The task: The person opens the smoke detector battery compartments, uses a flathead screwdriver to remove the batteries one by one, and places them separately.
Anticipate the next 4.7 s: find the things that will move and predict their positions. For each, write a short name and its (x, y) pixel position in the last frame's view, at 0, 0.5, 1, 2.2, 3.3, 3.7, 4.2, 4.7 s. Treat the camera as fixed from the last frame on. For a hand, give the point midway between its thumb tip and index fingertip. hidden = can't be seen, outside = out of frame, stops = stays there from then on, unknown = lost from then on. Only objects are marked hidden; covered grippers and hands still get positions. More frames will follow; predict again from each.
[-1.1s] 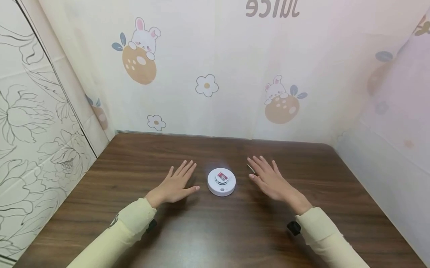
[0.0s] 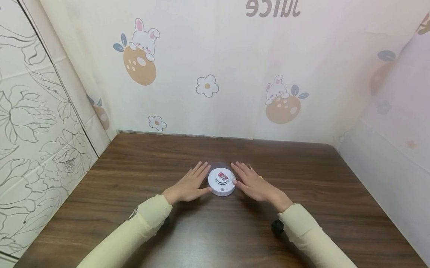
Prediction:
round white smoke detector: (222, 182) (222, 182) (222, 181) (222, 179) (220, 176) (221, 173) stops
left hand: (217, 178) (222, 180) (225, 181) (223, 178) (221, 178) (221, 174) (216, 169) (214, 168)
right hand: (239, 173) (234, 177) (232, 181) (235, 179) (235, 175) (237, 173) (235, 169) (236, 169)

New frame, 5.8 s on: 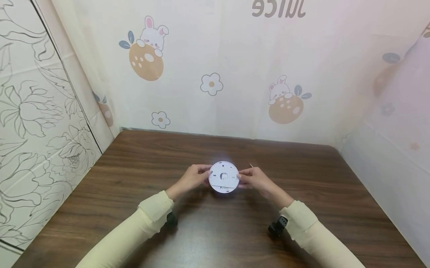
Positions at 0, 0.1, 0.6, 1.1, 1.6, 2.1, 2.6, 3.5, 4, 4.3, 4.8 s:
left hand: (218, 171) (218, 172) (218, 177) (217, 179) (217, 179) (218, 178) (223, 184) stops
right hand: (244, 176) (244, 177) (243, 180) (241, 182) (241, 182) (241, 180) (238, 181) stops

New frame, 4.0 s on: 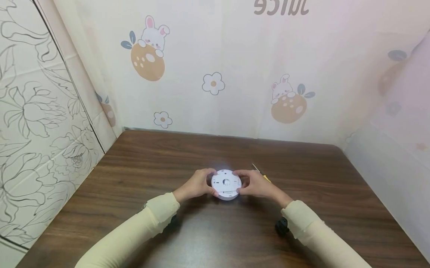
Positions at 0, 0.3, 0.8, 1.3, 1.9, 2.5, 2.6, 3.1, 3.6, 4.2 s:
white battery cover plate: (226, 182) (226, 182) (226, 181) (224, 180) (225, 180) (227, 183) (228, 183) (228, 182) (229, 181) (233, 173)
right hand: (240, 184) (241, 183) (240, 182) (235, 179) (234, 180) (237, 182) (237, 181) (239, 177) (240, 174) (245, 167)

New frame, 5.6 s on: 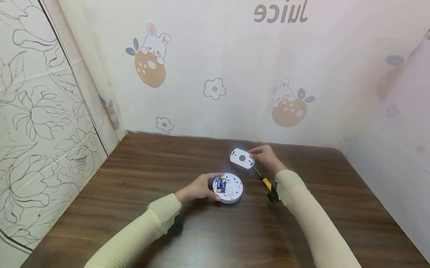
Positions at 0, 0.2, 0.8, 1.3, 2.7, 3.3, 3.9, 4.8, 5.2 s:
right hand: (256, 155) (259, 155) (256, 156) (253, 159) (255, 160) (260, 165) (270, 176) (275, 188) (276, 186)

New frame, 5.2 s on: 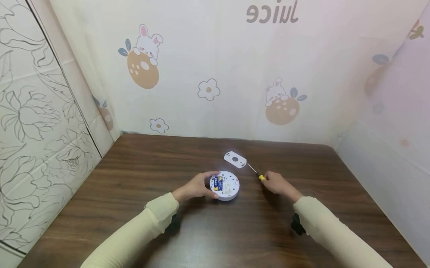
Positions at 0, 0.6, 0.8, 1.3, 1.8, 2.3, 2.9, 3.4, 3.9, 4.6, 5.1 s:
yellow-handled screwdriver: (262, 178) (260, 177) (260, 176) (255, 176) (250, 183) (246, 183) (236, 181) (234, 178) (238, 179) (241, 182) (245, 184)
left hand: (226, 185) (222, 185) (219, 187) (216, 179) (221, 178) stops
right hand: (271, 182) (272, 181) (273, 181) (264, 183) (258, 189) (257, 189) (251, 182) (250, 182) (256, 187) (257, 190) (258, 192)

